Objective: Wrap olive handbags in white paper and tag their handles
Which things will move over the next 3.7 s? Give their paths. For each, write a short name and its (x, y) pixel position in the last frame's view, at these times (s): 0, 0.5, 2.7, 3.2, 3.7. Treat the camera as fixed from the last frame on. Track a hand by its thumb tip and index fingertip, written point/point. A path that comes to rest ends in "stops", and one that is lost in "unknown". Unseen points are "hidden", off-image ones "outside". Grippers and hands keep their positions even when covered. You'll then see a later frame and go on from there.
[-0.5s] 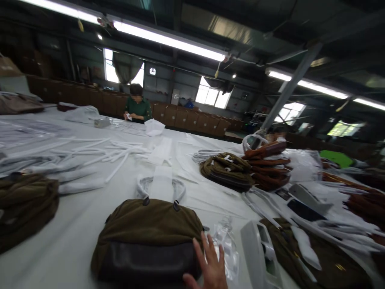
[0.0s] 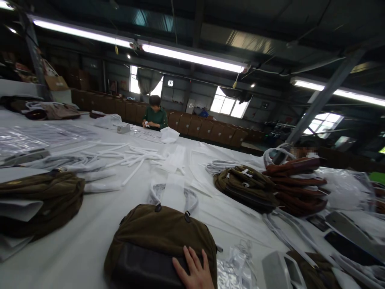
olive handbag: (161, 245) (163, 241) (162, 235) stops
right hand: (181, 280)/(173, 259) (177, 286)/(179, 238) unknown

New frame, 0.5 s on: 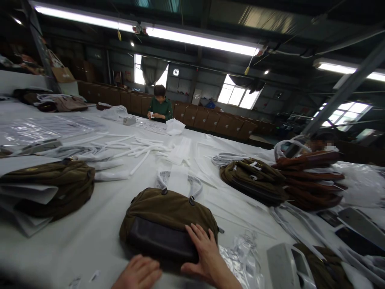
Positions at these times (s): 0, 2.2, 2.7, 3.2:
left hand: (153, 280)/(161, 253) (162, 248)/(181, 226) (162, 251)/(181, 228) (161, 255)/(183, 238)

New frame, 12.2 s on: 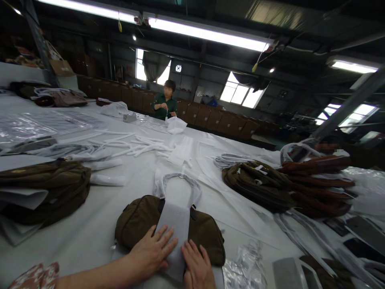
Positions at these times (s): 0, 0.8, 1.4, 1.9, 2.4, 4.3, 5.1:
piece of clear tape: hidden hidden hidden hidden hidden outside (165, 211)
left hand: (166, 260)/(179, 238) (165, 260)/(178, 237) (157, 265)/(172, 250) (163, 236)/(165, 216) (170, 262)/(176, 236) (167, 273)/(178, 252) (174, 270)/(179, 247)
right hand: (184, 261)/(179, 240) outside (185, 252)/(181, 250) (182, 249)/(184, 236) (165, 267)/(168, 238) outside (163, 218)/(165, 213)

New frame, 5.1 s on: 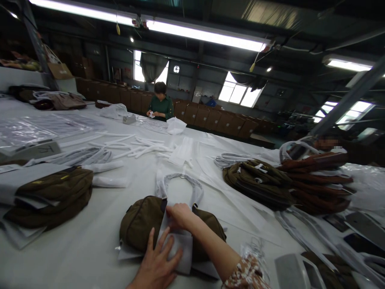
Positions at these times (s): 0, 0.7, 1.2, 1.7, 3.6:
olive handbag: (172, 230) (162, 235) (162, 235) (169, 234) (181, 197)
white paper wrapping strip: (176, 237) (174, 236) (172, 237) (176, 237) (182, 189)
white paper liner sheet: (199, 267) (199, 267) (199, 267) (199, 267) (216, 212)
piece of clear tape: (168, 214) (170, 235) (170, 235) (170, 235) hidden
left hand: (178, 272)/(183, 250) (166, 265)/(179, 259) (165, 265)/(178, 259) (174, 265)/(184, 253) (199, 217)/(213, 195)
right hand: (166, 220)/(168, 215) outside outside unknown

